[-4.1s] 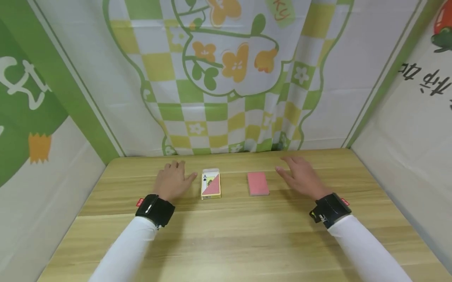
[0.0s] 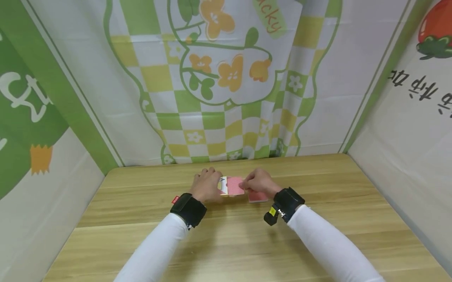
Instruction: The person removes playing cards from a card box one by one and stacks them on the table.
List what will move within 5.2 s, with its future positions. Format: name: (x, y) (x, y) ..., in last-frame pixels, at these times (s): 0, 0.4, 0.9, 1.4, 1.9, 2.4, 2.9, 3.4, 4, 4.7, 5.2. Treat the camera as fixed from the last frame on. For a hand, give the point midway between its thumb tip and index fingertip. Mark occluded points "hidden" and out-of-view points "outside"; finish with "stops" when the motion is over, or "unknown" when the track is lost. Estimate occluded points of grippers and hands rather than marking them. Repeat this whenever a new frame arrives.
red-backed playing card: (236, 186) (236, 185) (236, 186) (236, 184) (247, 181) (252, 180) (253, 182) (252, 185) stops
right hand: (235, 185) (237, 182) (226, 187) (229, 186) (242, 183) (246, 181) (246, 185) stops

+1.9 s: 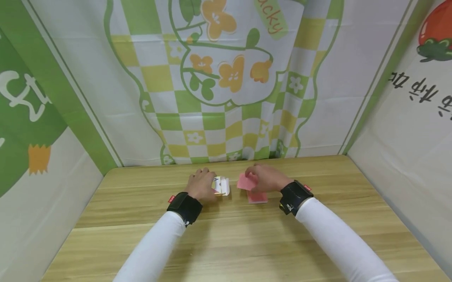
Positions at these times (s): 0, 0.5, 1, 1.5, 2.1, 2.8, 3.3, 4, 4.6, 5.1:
red-backed playing card: (247, 182) (253, 181) (253, 183) (252, 186) (252, 187) (252, 188) (252, 188) (255, 198) stops
right hand: (242, 184) (246, 182) (246, 186) (244, 189) (245, 191) (244, 191) (245, 189) (224, 179) (223, 185) (225, 187)

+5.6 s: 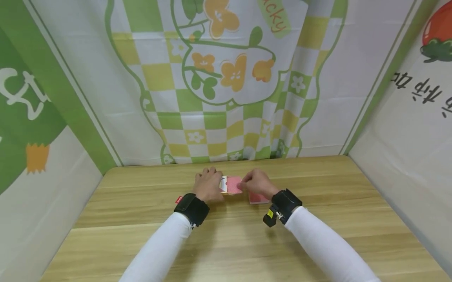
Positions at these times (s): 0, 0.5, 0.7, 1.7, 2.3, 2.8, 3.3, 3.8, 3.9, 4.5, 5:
red-backed playing card: (234, 185) (234, 185) (234, 186) (231, 187) (231, 186) (244, 184) (253, 180) (253, 182) (253, 182) (254, 186) (253, 186)
right hand: (233, 184) (226, 185) (224, 186) (221, 190) (224, 190) (240, 187) (248, 183) (248, 186) (248, 186) stops

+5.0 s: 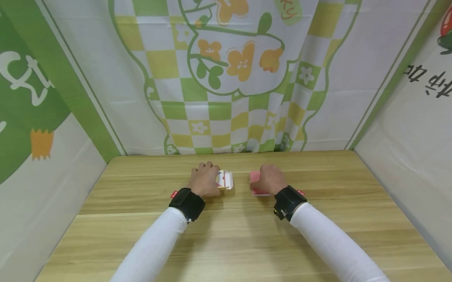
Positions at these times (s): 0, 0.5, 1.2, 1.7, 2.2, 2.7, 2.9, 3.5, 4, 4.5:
red-backed playing card: (257, 179) (256, 180) (256, 181) (257, 181) (259, 191) stops
right hand: (250, 182) (249, 183) (249, 184) (249, 184) (241, 172) (225, 174) (226, 176) (231, 178) (237, 177) (227, 182)

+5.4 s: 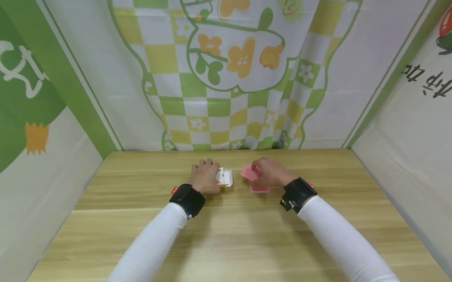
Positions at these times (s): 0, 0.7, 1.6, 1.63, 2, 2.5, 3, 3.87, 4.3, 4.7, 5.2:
red-backed playing card: (251, 172) (255, 173) (254, 176) (254, 176) (253, 176) (252, 176) (253, 177) (257, 185) stops
right hand: (246, 176) (248, 178) (247, 180) (247, 180) (247, 181) (247, 182) (246, 182) (240, 171) (225, 174) stops

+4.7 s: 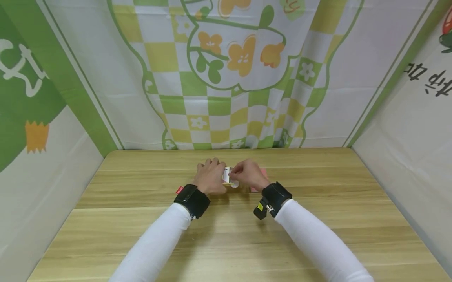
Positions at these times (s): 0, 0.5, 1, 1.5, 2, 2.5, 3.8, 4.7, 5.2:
red-backed playing card: hidden hidden (234, 177) (235, 178) (235, 178) (237, 178) (255, 170) (255, 174) (254, 175)
right hand: (224, 175) (225, 174) (230, 176) (230, 174) (227, 181) (231, 181) (250, 174) (249, 180) (248, 182)

